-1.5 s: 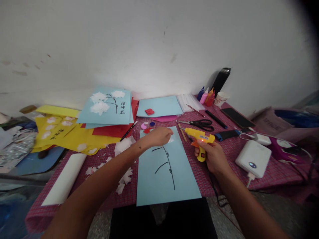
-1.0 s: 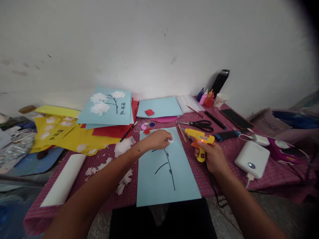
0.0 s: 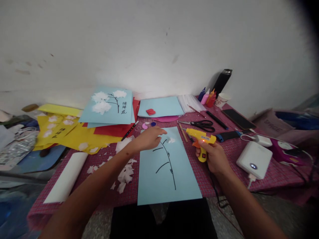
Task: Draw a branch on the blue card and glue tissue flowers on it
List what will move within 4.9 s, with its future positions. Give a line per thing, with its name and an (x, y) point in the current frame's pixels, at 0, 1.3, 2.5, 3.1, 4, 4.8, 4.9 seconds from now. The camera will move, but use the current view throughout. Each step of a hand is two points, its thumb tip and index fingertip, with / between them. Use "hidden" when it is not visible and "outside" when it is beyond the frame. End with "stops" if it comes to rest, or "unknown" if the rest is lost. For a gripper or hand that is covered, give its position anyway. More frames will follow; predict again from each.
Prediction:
yellow hot glue gun: (202, 138) (201, 140) (207, 143) (181, 150) (180, 149) (180, 154) (180, 154)
white tissue petal: hidden (134, 153) (144, 163) (166, 156) (167, 160) (164, 162) (164, 162)
left hand: (159, 137)/(167, 134) (134, 150)/(136, 151) (143, 163)/(144, 156) (165, 158)/(164, 155) (165, 162)/(165, 156) (168, 164)/(166, 156) (168, 163)/(166, 157)
right hand: (199, 141)/(197, 143) (197, 142)/(194, 142) (198, 148)/(195, 145) (168, 158)/(171, 153) (168, 158)/(172, 155) (169, 161)/(172, 157) (168, 161)/(172, 158)

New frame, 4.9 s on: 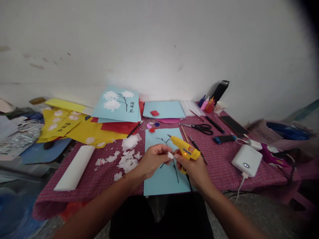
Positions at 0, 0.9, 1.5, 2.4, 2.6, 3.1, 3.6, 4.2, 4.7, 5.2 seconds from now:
yellow hot glue gun: (185, 149) (184, 149) (200, 137) (192, 121) (187, 123) (184, 127) (182, 128) (181, 128) (184, 127) (186, 128)
white tissue petal: (170, 155) (171, 157) (163, 145) hidden hidden hidden hidden hidden hidden hidden
left hand: (174, 156)/(172, 152) (175, 159)/(173, 155) (166, 147)/(163, 146) (171, 143)/(174, 145) (169, 144)/(173, 146) (169, 146)/(173, 150) stops
right hand: (174, 155)/(177, 153) (174, 155)/(178, 152) (193, 144)/(192, 145) (189, 124)/(190, 128) (187, 127)/(188, 132) (185, 131)/(186, 132) (185, 132)/(183, 134) stops

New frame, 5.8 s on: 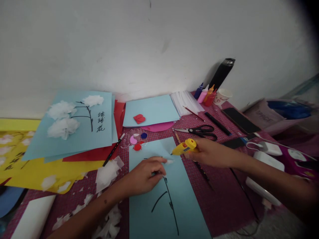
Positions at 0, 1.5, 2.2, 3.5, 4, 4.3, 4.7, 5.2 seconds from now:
yellow hot glue gun: (185, 147) (225, 171) (225, 172) (225, 173) (226, 173) (225, 172) (226, 172) (227, 175)
white tissue petal: hidden hidden hidden (120, 194) (152, 159) (160, 155) (163, 156) (164, 155)
left hand: (161, 175)/(164, 178) (168, 153)/(168, 155) (167, 153)/(168, 154) (119, 201)/(120, 199) (148, 161)/(149, 163) (156, 156)/(159, 157) (158, 156)/(160, 157) (160, 156)/(162, 155)
right hand: (187, 155)/(184, 156) (221, 174)/(210, 179) (222, 174)/(211, 179) (220, 175)/(212, 176) (221, 175)/(210, 176) (221, 175)/(210, 175) (221, 176)/(210, 176) (221, 178)/(210, 176)

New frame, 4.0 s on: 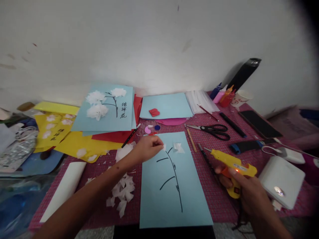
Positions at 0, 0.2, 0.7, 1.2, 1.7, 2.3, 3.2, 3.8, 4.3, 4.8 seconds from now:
white tissue petal: (164, 147) (170, 145) (173, 146) stops
white tissue petal: hidden hidden hidden hidden hidden hidden hidden (126, 169) (130, 164) (154, 154)
left hand: (161, 147)/(161, 149) (168, 144)/(170, 146) (169, 146)/(171, 147) (170, 146)/(172, 145) (172, 147)/(175, 145) (174, 143)/(177, 144) (156, 143)/(161, 140) (125, 166)/(131, 167) (127, 161)/(130, 164) (155, 155)/(156, 155)

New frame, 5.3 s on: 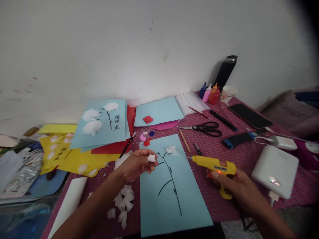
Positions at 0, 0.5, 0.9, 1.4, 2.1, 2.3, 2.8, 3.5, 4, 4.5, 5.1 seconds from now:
yellow hot glue gun: (218, 167) (216, 156) (217, 159) (217, 162) stops
white tissue petal: (152, 158) (154, 162) (159, 164) (168, 175) (172, 175) (173, 170) (173, 176) (174, 183) (181, 146) (182, 143) (173, 147)
left hand: (155, 158)/(155, 158) (159, 161)/(158, 161) (162, 163)/(162, 163) (173, 173)/(172, 173) (177, 185)/(177, 172) (176, 182)/(177, 171) (175, 175)/(176, 175) (176, 180)/(175, 175) (164, 147)/(175, 145) (166, 146)/(175, 147) (166, 148)/(172, 150)
right hand: (212, 173)/(211, 175) (214, 158)/(215, 157) (216, 156)/(222, 152) (175, 178)/(170, 169) (176, 173)/(181, 174) (177, 169)/(180, 172) (173, 175)/(181, 181) (178, 184)/(173, 181) (185, 146)/(186, 149) (184, 144)/(184, 146) (179, 147)/(175, 151)

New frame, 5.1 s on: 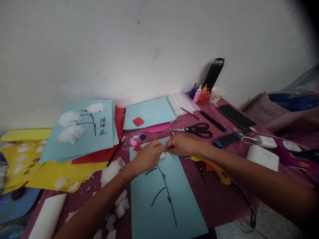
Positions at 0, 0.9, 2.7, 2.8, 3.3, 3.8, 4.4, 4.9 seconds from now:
yellow hot glue gun: (210, 165) (210, 165) (220, 154) (223, 157) (222, 180) (209, 185) (199, 190) (172, 177)
white tissue petal: hidden hidden hidden hidden hidden (114, 195) (118, 189) (132, 183)
left hand: (159, 153)/(165, 155) (155, 152)/(162, 150) (122, 195)/(123, 193) (122, 198)/(122, 196) (121, 198)/(124, 194) (114, 190)/(115, 191) (119, 183)/(119, 185) (134, 178)/(134, 178)
right hand: (172, 151)/(168, 155) (171, 152)/(166, 151) (220, 167)/(222, 165) (223, 174)/(223, 167) (213, 185)/(209, 192) (203, 198)/(197, 198) (193, 203)/(189, 198) (174, 189)/(174, 192)

